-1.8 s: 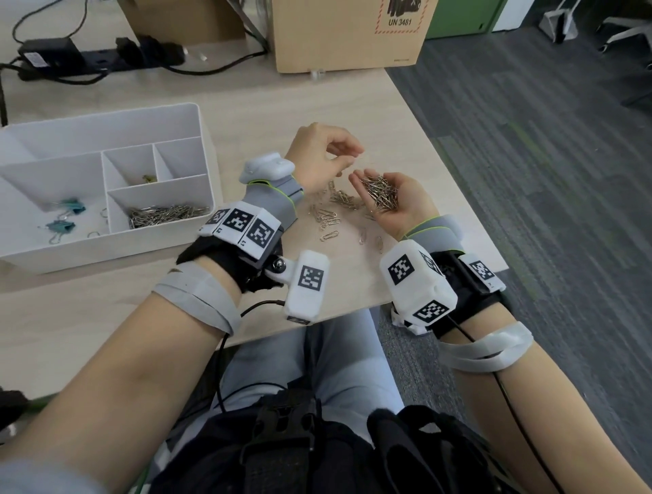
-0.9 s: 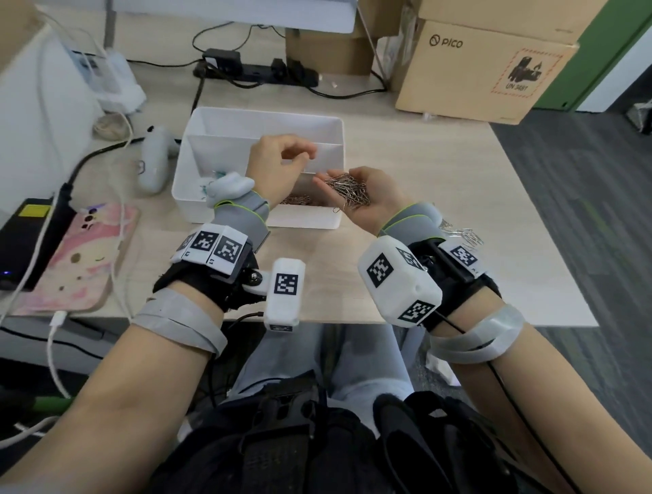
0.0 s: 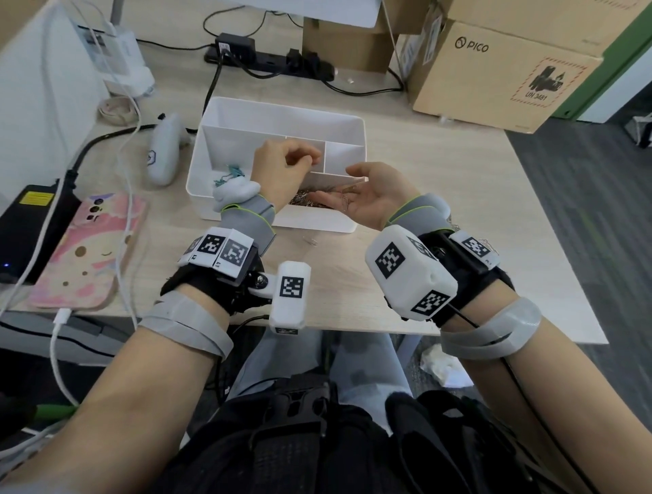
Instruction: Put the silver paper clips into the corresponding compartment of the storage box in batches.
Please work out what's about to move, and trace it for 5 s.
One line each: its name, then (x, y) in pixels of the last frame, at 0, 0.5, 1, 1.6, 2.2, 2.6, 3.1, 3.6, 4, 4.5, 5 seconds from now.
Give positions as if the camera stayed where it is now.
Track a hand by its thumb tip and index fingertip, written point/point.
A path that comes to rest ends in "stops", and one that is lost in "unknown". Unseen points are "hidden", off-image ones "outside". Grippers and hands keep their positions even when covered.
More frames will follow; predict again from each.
bunch of silver paper clips: (468, 246) (468, 246) (468, 246) (468, 246) (468, 246) (468, 246) (468, 246) (468, 246) (465, 240) (464, 256) (477, 261)
left hand: (307, 162)/(321, 158) (311, 161)/(326, 154) (312, 163)/(325, 158) (314, 230)/(324, 228) (307, 245)/(316, 247) (312, 253)/(310, 251) (351, 197)/(350, 194) (419, 212)/(426, 205) (458, 246)/(457, 221) (450, 267)/(455, 227) (490, 286)/(458, 255)
right hand: (340, 171)/(321, 182) (349, 166)/(334, 181) (353, 172)/(334, 180) (364, 203)/(352, 198) (354, 217)/(342, 211) (355, 217)/(340, 210) (380, 215)/(365, 205) (450, 232)/(447, 219) (468, 256)/(466, 255) (488, 263)/(482, 245) (482, 276)/(481, 263)

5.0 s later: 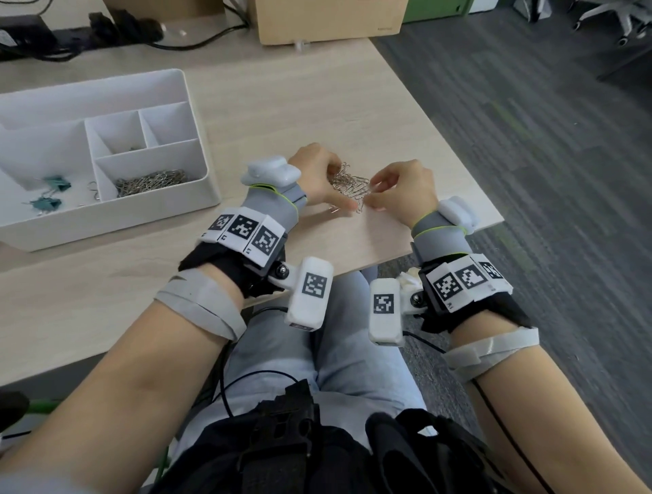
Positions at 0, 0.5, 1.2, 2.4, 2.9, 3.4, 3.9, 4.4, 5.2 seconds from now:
bunch of silver paper clips: (349, 185) (354, 179) (350, 172) (353, 183) (339, 186) (349, 179) (369, 160) (382, 155) (391, 172)
left hand: (370, 207)/(339, 187) (365, 197)/(359, 177) (349, 162)/(346, 156) (361, 185)/(365, 182) (353, 215)/(353, 188) (356, 192)/(351, 182) (362, 166)/(357, 157) (392, 157)/(391, 152) (353, 203)/(347, 192)
right hand: (372, 199)/(369, 186) (360, 185)/(353, 178) (390, 148)/(377, 155) (406, 160)/(399, 157) (395, 160)/(385, 160) (400, 159)/(391, 157) (383, 154)/(369, 157) (371, 151)/(362, 139) (386, 162)/(378, 153)

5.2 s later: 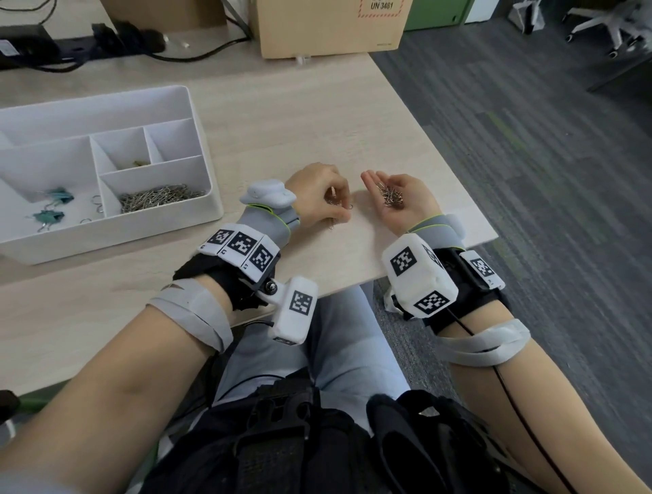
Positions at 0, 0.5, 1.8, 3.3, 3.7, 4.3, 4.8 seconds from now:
bunch of silver paper clips: (391, 197) (381, 198) (364, 193) stops
left hand: (352, 219)/(347, 207) (344, 218)/(341, 202) (358, 179)/(357, 175) (333, 217)/(323, 202) (320, 211)/(319, 205) (364, 179)/(367, 170) (319, 213)/(322, 204)
right hand: (385, 179)/(377, 171) (375, 179)/(363, 172) (362, 171)/(357, 170) (364, 177)/(351, 172) (363, 178)/(349, 173) (353, 172)/(341, 163) (360, 179)/(344, 175)

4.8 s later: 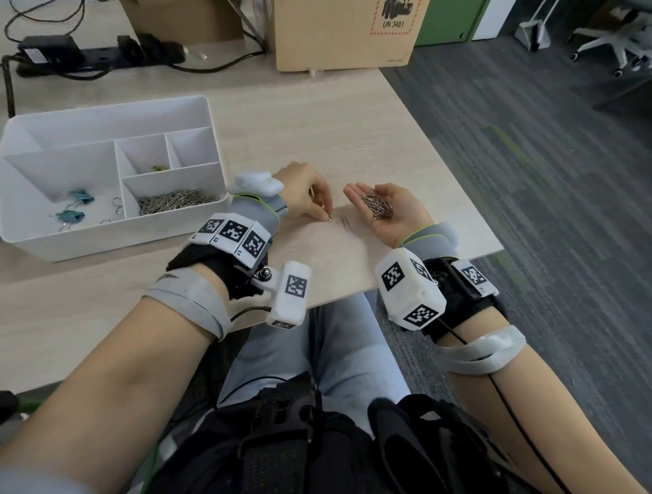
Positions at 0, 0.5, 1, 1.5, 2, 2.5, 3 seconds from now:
bunch of silver paper clips: (377, 205) (374, 208) (370, 206) (383, 206) (366, 211) (285, 193) (190, 177)
left hand: (328, 221)/(332, 212) (327, 219)/(323, 218) (370, 188)/(365, 179) (346, 227)/(349, 221) (336, 195)/(332, 194) (249, 144)/(254, 153) (120, 165)/(148, 151)
right hand: (369, 189)/(355, 184) (366, 190)/(352, 186) (360, 187)/(347, 182) (376, 190)/(363, 185) (357, 193)/(345, 190) (275, 177)/(257, 175) (177, 163)/(154, 161)

